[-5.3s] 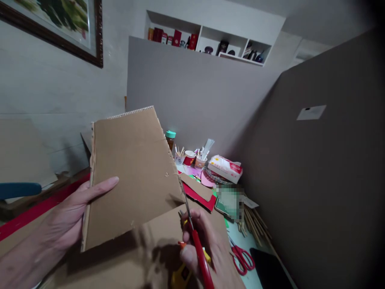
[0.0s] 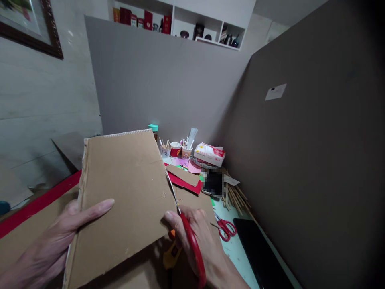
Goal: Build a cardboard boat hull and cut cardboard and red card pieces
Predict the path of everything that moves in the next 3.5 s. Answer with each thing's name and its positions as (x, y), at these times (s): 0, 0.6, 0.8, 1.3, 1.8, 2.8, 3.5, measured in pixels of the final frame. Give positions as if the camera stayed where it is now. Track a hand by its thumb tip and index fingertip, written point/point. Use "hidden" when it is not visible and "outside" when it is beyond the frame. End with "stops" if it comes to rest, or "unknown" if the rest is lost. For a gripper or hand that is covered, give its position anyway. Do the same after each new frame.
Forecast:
rectangular brown cardboard piece: (122, 200) (125, 202) (129, 201) (128, 203) (128, 206) (118, 217) (121, 214)
large red-handled scissors: (183, 218) (185, 216) (187, 214) (187, 213) (187, 212) hidden (200, 191)
left hand: (117, 208)/(115, 190) (118, 209)/(116, 188) (118, 210)/(117, 187) (120, 210)/(117, 189) (125, 219)/(119, 191) (115, 211)/(114, 195) (109, 209)/(115, 200)
right hand: (166, 209)/(181, 235) (168, 207)/(183, 234) (166, 208)/(176, 231) (169, 207)/(186, 230) (172, 203)/(190, 226) unknown

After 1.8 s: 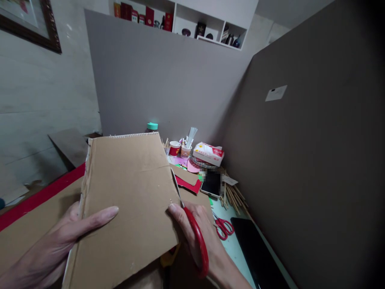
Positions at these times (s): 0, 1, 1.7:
rectangular brown cardboard piece: (127, 205) (117, 216) (119, 212)
large red-handled scissors: (186, 211) hidden (199, 190)
left hand: (125, 218)/(117, 190) (114, 210)/(112, 193) (107, 208)/(113, 198)

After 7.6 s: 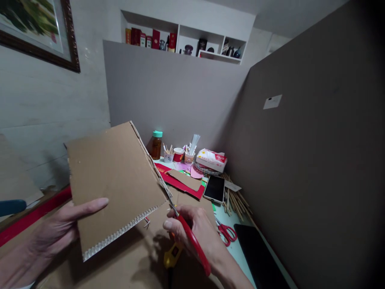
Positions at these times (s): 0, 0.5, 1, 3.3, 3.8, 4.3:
rectangular brown cardboard piece: (113, 183) (118, 189) (122, 191) hidden hidden (120, 209)
large red-handled scissors: (181, 220) (181, 221) (182, 222) (188, 223) (188, 217) (185, 220)
left hand: (112, 203)/(113, 185) (114, 209)/(116, 193) (117, 213)/(124, 192) unknown
right hand: (161, 221)/(168, 224) (161, 216)/(172, 236) (161, 220)/(169, 224) (166, 216)/(171, 231) (171, 210)/(189, 234) (166, 214)/(179, 234)

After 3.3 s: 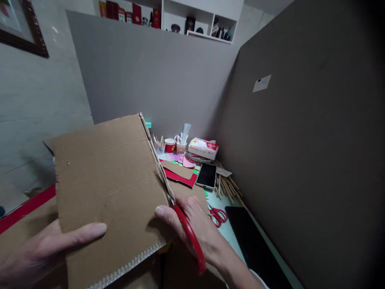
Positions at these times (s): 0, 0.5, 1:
right hand: (154, 206)/(161, 220) (160, 199)/(180, 220) (154, 204)/(169, 221)

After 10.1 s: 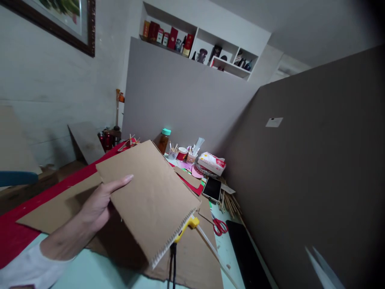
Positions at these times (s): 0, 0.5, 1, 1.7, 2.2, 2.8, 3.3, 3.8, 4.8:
rectangular brown cardboard piece: (150, 197) (136, 180) (125, 197) (119, 209) (123, 223) (125, 220) (128, 201) (133, 176) hidden
large red-handled scissors: hidden hidden outside (205, 223) (165, 214) (189, 192) (199, 188) (194, 198) (182, 211)
left hand: (134, 180)/(135, 174) (127, 174)/(128, 168) (106, 194)/(111, 181) (74, 206)/(83, 193) (124, 234)/(130, 211) (155, 212)/(158, 198) (162, 182)/(151, 183) (155, 146)/(143, 151) unknown

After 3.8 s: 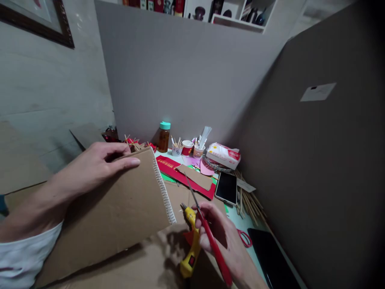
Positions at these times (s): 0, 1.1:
large red-handled scissors: (205, 223) (191, 245)
right hand: (194, 237)/(193, 215) (181, 255)/(180, 241)

